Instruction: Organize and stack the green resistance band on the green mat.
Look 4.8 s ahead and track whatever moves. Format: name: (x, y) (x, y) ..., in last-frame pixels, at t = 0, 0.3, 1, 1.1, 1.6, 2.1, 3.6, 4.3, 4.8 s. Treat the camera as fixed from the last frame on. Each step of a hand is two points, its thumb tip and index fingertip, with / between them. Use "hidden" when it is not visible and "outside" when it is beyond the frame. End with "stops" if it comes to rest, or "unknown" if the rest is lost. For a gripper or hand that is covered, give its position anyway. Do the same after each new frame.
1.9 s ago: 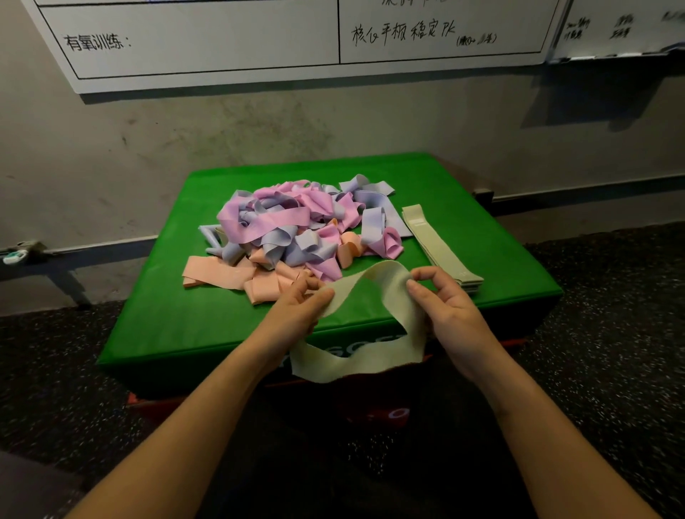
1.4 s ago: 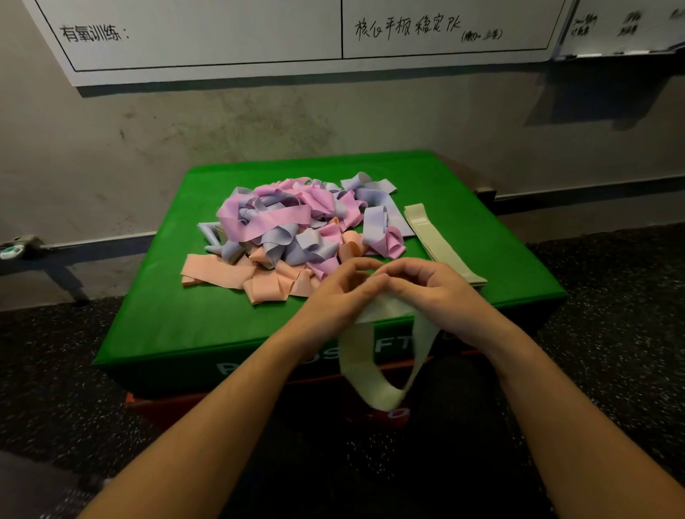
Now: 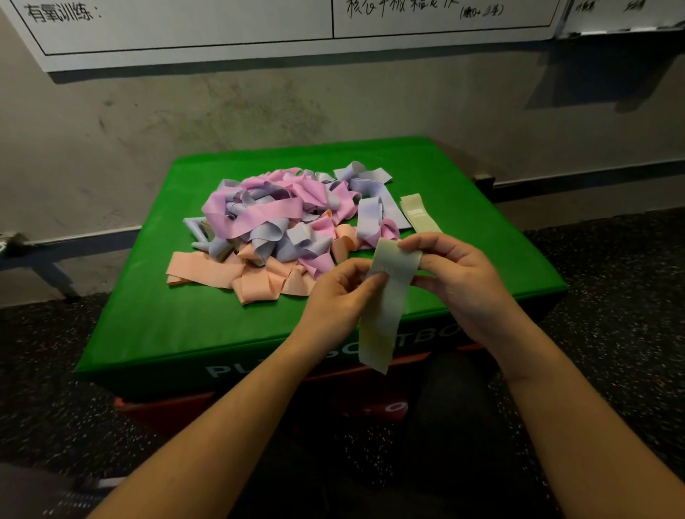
light green resistance band: (385, 303) (380, 301) (401, 285) (405, 266) (431, 221) (448, 214) (438, 240) stops
left hand: (383, 275)/(390, 271) (383, 271)/(388, 269) (398, 248)/(396, 223) (396, 236)/(400, 216) (405, 175)/(404, 170) (422, 188)/(418, 175) (296, 249)/(296, 243) (205, 276)/(204, 267) (205, 258)/(203, 255)
right hand: (411, 257)/(399, 251) (397, 252)/(400, 236) (411, 244)/(416, 229) (407, 265)/(411, 248) (459, 265)/(465, 246) (482, 255)/(479, 248) (363, 258)/(354, 248) (237, 264)/(221, 260) (205, 235)/(214, 218)

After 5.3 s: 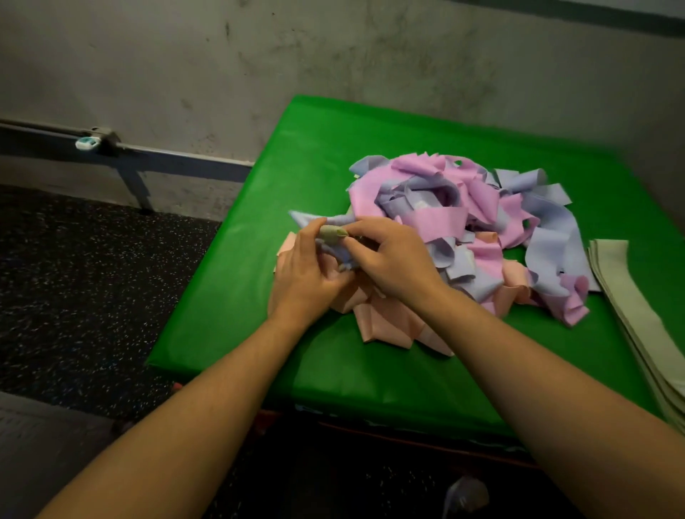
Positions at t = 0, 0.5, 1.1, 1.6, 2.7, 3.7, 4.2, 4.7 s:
light green resistance band: (333, 232) (441, 233) (524, 303) (559, 347) outside outside outside outside
twisted pale blue resistance band: (324, 233) (401, 260) (388, 285) (360, 275) stops
left hand: (353, 266)/(326, 226) (371, 283)/(376, 266) (366, 287)/(375, 256) (559, 392)/(529, 339) outside/(660, 511) outside outside (615, 472)/(621, 474)
right hand: (345, 237)/(337, 231) (480, 217)/(472, 234) (542, 267)/(532, 266) (577, 314)/(580, 310) outside outside outside outside

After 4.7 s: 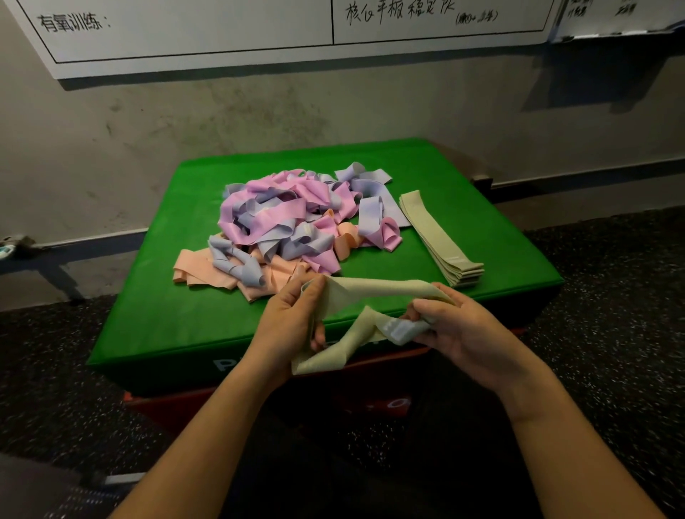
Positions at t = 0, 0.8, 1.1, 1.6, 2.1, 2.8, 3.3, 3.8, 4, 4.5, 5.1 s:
light green resistance band: (369, 319) (369, 297) (390, 301) (375, 324) (420, 313) (412, 294) (404, 286) (400, 286) (403, 295) (400, 293) (388, 269)
left hand: (321, 278)/(332, 281) (334, 312)/(334, 274) (386, 295)/(366, 235) (383, 278)/(386, 276) (400, 271)/(399, 267) (396, 256)/(399, 239) (374, 241)/(417, 258) (383, 264)/(393, 261) (382, 262)/(395, 261) (396, 273)/(395, 259) (372, 240)/(374, 227)
right hand: (407, 313)/(409, 300) (408, 280)/(408, 263) (394, 270)/(392, 255) (393, 290)/(389, 266) (406, 291)/(403, 283) (416, 287)/(424, 252) (404, 254)/(405, 245) (405, 233)/(401, 228) (402, 242)/(394, 240) (392, 233)/(393, 225) (388, 276)/(387, 269)

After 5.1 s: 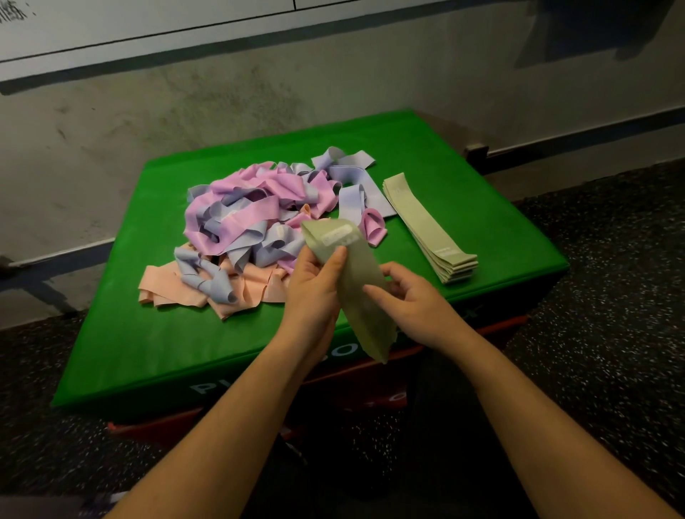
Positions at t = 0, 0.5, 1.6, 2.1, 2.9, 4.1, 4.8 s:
light green resistance band: (359, 287) (354, 272) (406, 222) (424, 209) (425, 218) stops
light green resistance band: hidden hidden hidden hidden hidden (200, 230) (179, 215)
bunch of pink and pale blue resistance bands: (257, 214) (257, 214) (257, 214) (257, 214) (257, 214) (264, 201) (284, 199)
left hand: (341, 250)/(342, 233) (336, 232)/(343, 227) (386, 176)/(378, 168) (403, 167)/(391, 163) (367, 187)/(362, 186) (201, 247)/(188, 232) (150, 216)/(155, 226)
right hand: (364, 289)/(363, 280) (373, 280)/(372, 279) (458, 258)/(456, 251) (475, 232)/(468, 228) (420, 226)/(416, 228) (227, 245)/(227, 227) (255, 209)/(266, 197)

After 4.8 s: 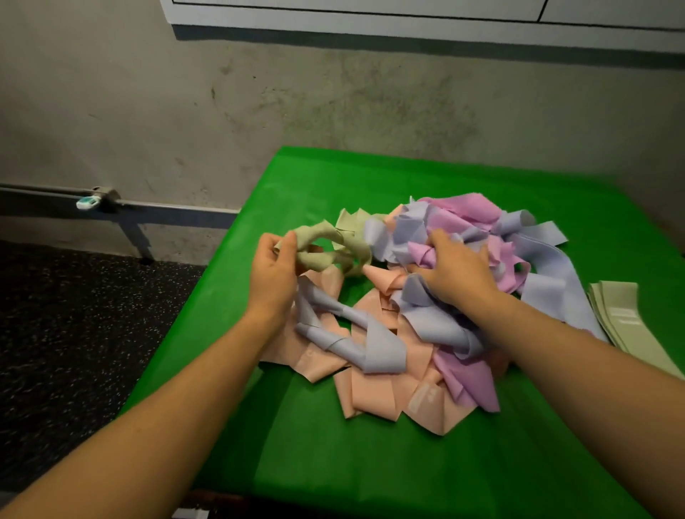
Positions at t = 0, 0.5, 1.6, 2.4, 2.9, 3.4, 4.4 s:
light green resistance band: (324, 245) (312, 257) outside outside outside outside outside
bunch of pink and pale blue resistance bands: (452, 262) (450, 265) (471, 310) stops
left hand: (291, 235)/(293, 250) (273, 230)/(283, 241) outside outside outside outside outside
right hand: (412, 264)/(430, 252) (352, 286)/(365, 249) outside outside unknown

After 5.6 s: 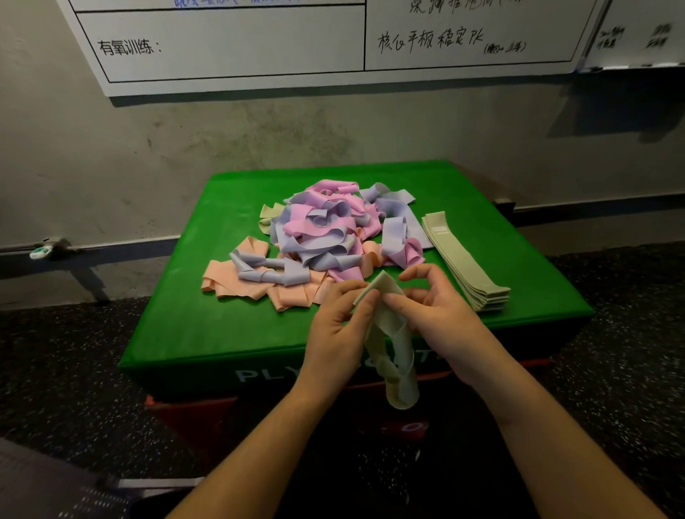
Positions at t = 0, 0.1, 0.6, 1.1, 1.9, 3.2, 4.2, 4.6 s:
light green resistance band: (392, 337) (383, 334) (349, 305) (340, 303) (372, 328) (394, 319) (391, 312) (408, 311)
left hand: (375, 293)/(388, 287) (371, 283)/(383, 283) (325, 277)/(339, 279) (298, 272)/(312, 271) (316, 279)/(329, 282) (344, 277)/(350, 291) (328, 257)/(340, 263) (364, 282)/(352, 282)
right hand: (383, 296)/(396, 277) (372, 311)/(398, 284) (380, 324)/(367, 308) (356, 328)/(369, 328) (413, 302)/(402, 303) (436, 294)/(422, 294) (429, 303)/(420, 310) (470, 292)/(452, 279)

